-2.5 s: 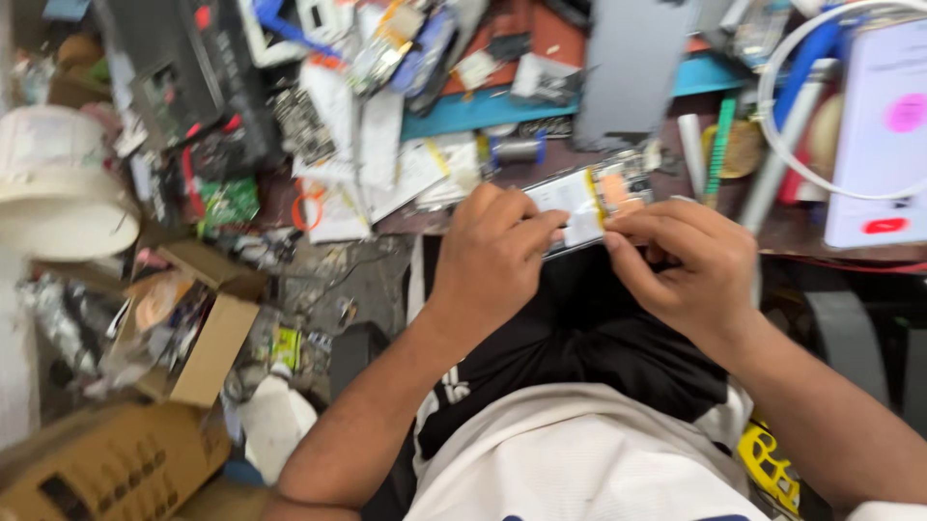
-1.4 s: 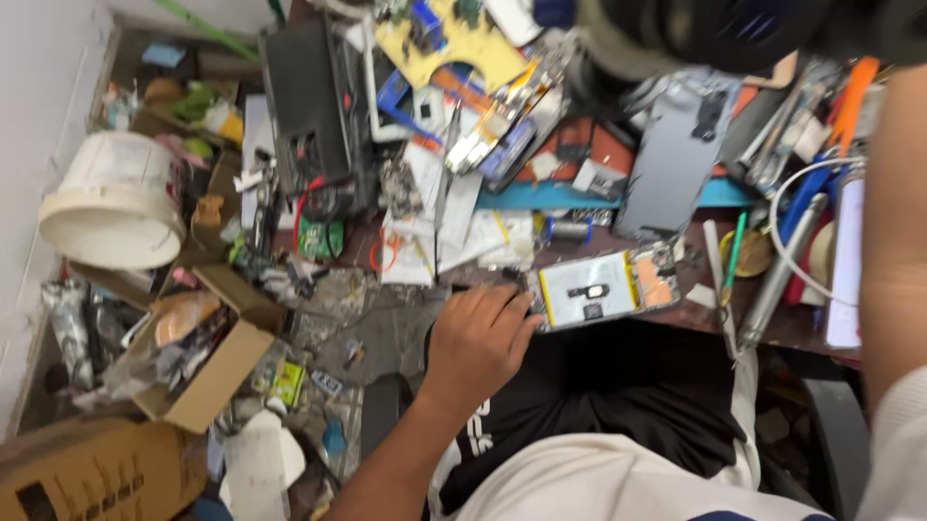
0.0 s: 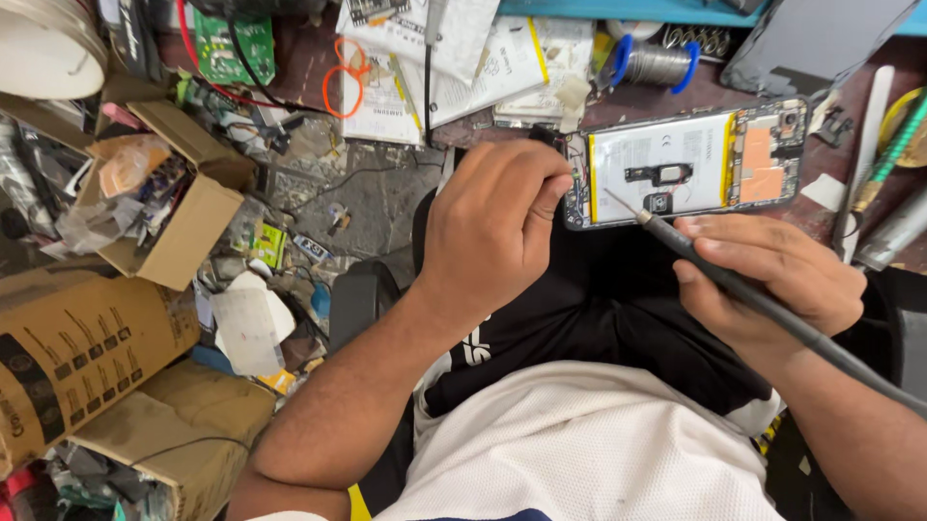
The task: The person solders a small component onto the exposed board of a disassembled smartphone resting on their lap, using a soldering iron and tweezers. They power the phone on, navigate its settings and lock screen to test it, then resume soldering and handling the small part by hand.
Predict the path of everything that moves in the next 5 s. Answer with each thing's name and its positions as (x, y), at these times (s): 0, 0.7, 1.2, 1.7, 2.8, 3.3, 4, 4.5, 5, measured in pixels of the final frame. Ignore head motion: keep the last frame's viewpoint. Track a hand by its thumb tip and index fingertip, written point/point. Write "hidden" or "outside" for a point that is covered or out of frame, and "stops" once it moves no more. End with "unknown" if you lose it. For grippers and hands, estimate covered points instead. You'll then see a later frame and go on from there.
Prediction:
black-handled soldering iron: (753, 294) (726, 291) (707, 286) (707, 284) hidden outside outside (865, 299) (736, 294)
long steel tweezers: (865, 159) (865, 159) (865, 159) (865, 159) (865, 159) (865, 178) (650, 341) (529, 431) (417, 219)
left hand: (569, 175)/(557, 170) (587, 179)/(579, 178) (581, 168)/(573, 161) (566, 160)/(556, 158) (758, 241)/(779, 230) (819, 268)/(816, 259) (659, 395)/(664, 382) (525, 420)/(578, 394) (517, 221)/(519, 203)
right hand: (679, 250)/(704, 237) (658, 251)/(694, 250) (648, 248)/(679, 245) (645, 243)/(678, 245) outside outside outside (831, 302)/(859, 275) (668, 258)/(685, 238)

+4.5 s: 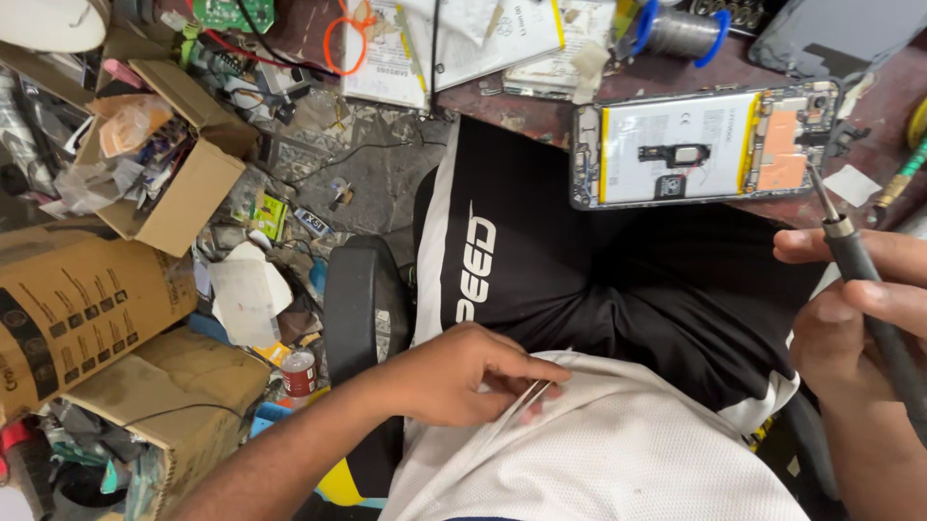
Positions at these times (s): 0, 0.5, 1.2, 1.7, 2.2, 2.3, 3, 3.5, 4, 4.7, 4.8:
black-handled soldering iron: (869, 297) (739, 284) (710, 286) (710, 288) (709, 287) (709, 287) (707, 286) (707, 286) (703, 282) (746, 306) (768, 318)
long steel tweezers: (514, 412) (409, 185) (491, 173) (482, 161) (479, 157) (479, 156) (474, 148) (479, 152) (479, 148) (440, 184) (423, 178)
left hand: (510, 400)/(566, 378) (516, 193)/(520, 174) (576, 176)/(571, 149) (575, 173)/(570, 149) (574, 170)/(568, 150) (574, 169)/(568, 150) (570, 167)/(562, 149) (573, 167)/(565, 153) (569, 162)/(558, 150) (499, 170)/(502, 117) (480, 157)/(475, 102)
right hand: (832, 299)/(865, 272) (670, 244)/(691, 222) (646, 234)/(669, 226) (644, 237)/(667, 229) (643, 236)/(665, 229) (643, 235)/(665, 229) (643, 235)/(665, 230) (642, 232)/(664, 227) (644, 230)/(664, 222) (698, 249)/(726, 254) (717, 264)/(754, 269)

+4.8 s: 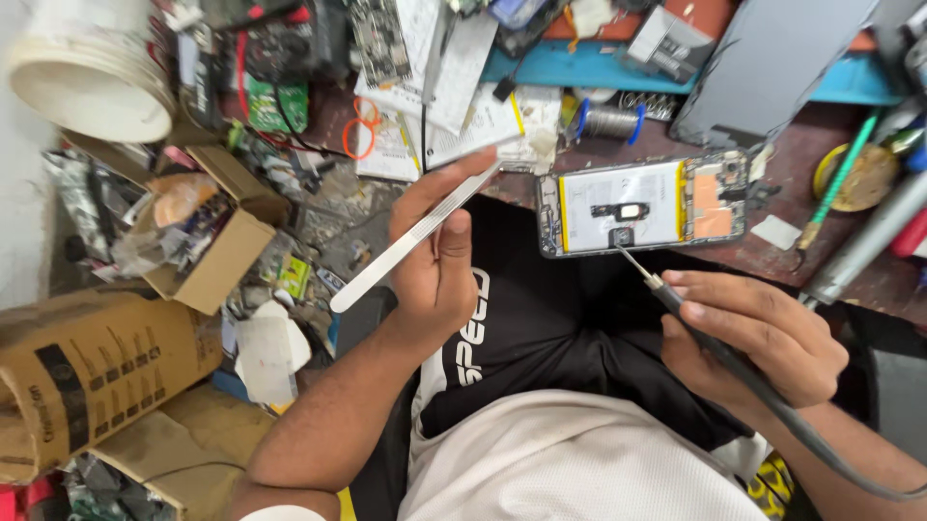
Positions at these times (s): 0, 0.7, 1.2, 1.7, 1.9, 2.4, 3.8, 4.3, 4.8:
black-handled soldering iron: (713, 344) (804, 332) (898, 352) (864, 350) (861, 328) (745, 319) (740, 295) (705, 275) (688, 290)
long steel tweezers: (417, 234) outside hidden hidden hidden hidden hidden hidden hidden
small black speaker module with wires: (623, 211) (623, 211) (623, 211) (645, 223) (582, 255) (585, 301) (553, 278) (556, 261) (580, 281)
left hand: (462, 217)/(456, 177) outside (637, 185)/(640, 151) (640, 235)/(640, 218) (615, 246)/(616, 213) (578, 306)/(580, 284) (538, 264)/(542, 253) (538, 248)/(538, 209) (564, 272)/(561, 253)
right hand: (669, 300)/(694, 302) (748, 291)/(775, 282) (862, 318)/(880, 295) (825, 332)/(838, 304) (813, 316)/(832, 294) (650, 333)/(718, 303) (679, 279)/(705, 272) (654, 256)/(663, 241) (610, 319)/(644, 266)

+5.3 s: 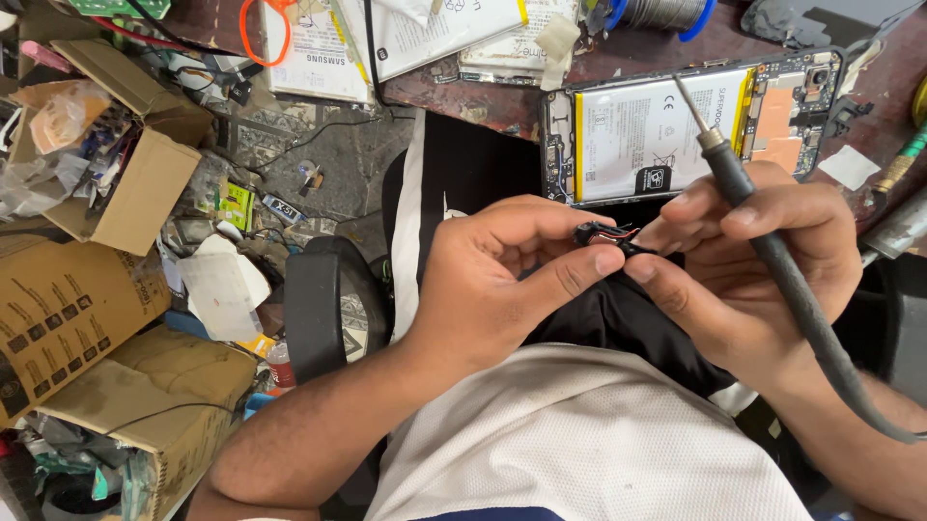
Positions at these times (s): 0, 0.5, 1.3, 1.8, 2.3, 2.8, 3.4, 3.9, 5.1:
black-handled soldering iron: (771, 246) (746, 255) (773, 226) (752, 238) (734, 260) (716, 281) (721, 260) stops
small black speaker module with wires: (603, 237) (560, 225) (528, 175) stops
left hand: (604, 260)/(606, 232) (566, 237)/(568, 217) (548, 185)/(545, 168) (551, 171)/(548, 165) stops
right hand: (650, 269)/(731, 211) (635, 266)/(703, 216) (663, 220)/(719, 178) (655, 218)/(689, 192) (667, 217)/(688, 174) (632, 229)/(655, 216) (634, 225)/(656, 200) (631, 218)/(656, 198) (641, 225)/(662, 203)

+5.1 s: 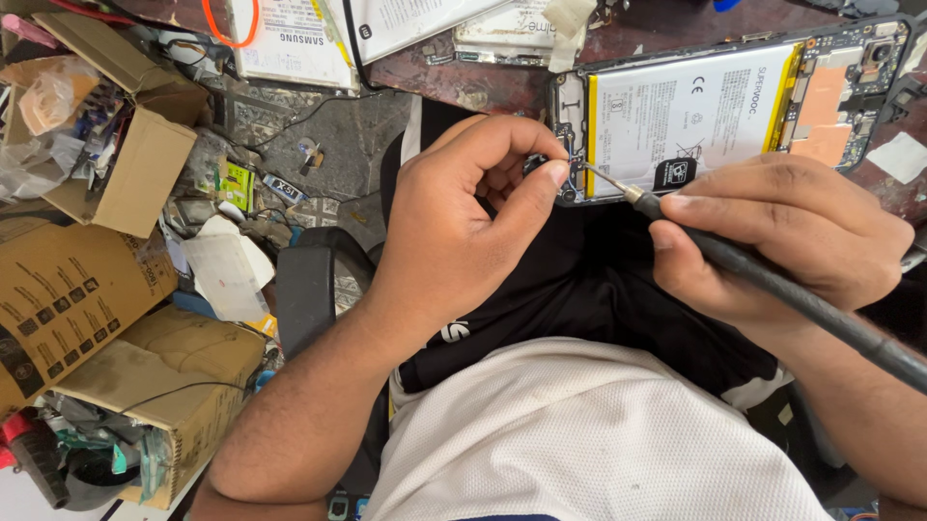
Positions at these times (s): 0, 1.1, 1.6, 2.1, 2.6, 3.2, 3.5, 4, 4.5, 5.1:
black-handled soldering iron: (750, 268) (764, 269) (767, 271) (760, 270) (754, 269) (754, 269) (755, 271) (751, 270) (747, 264) (762, 251)
small black speaker module with wires: (535, 165) (537, 165) (542, 161) (538, 185) (539, 184) (539, 177) stops
right hand: (657, 224)/(682, 201) (663, 222)/(694, 198) (668, 225)/(699, 199) (665, 222)/(692, 200) (663, 225)/(689, 204) (661, 226)/(689, 204) (660, 229)/(689, 204) (649, 226)/(685, 207) (656, 222)/(679, 194) (659, 199)/(688, 177)

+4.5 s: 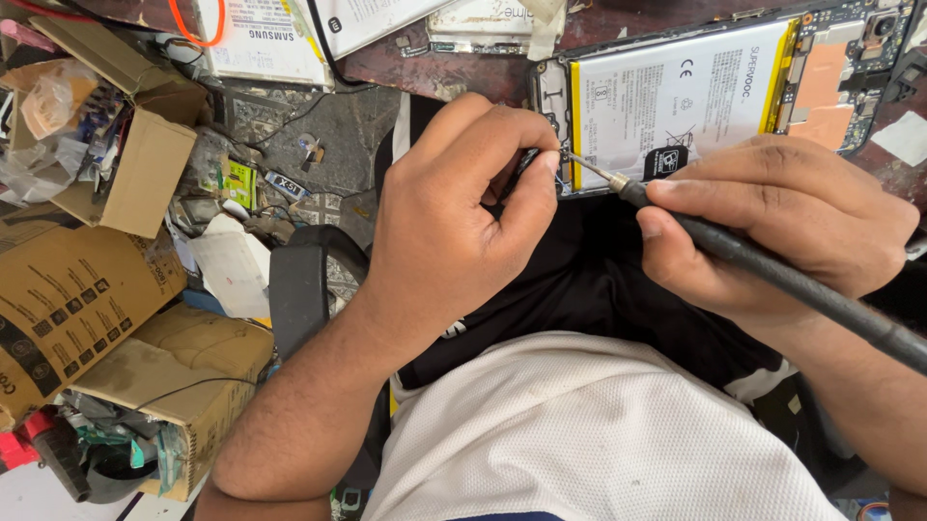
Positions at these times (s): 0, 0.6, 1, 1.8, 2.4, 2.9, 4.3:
black-handled soldering iron: (742, 253) (757, 239) (761, 243) (755, 246) (756, 245) (754, 250) hidden
small black speaker module with wires: (520, 165) (522, 164) (522, 162) (519, 168) (519, 164) (527, 153) (491, 106)
left hand: (546, 157)/(540, 154) (549, 155)/(542, 152) (548, 159)/(541, 156) (548, 155)/(539, 148) (549, 153)/(545, 142) (542, 158)/(547, 123) (495, 122)/(493, 92)
right hand: (646, 211)/(669, 181) (649, 187)/(678, 163) (652, 188)/(682, 170) (654, 194)/(685, 178) stops

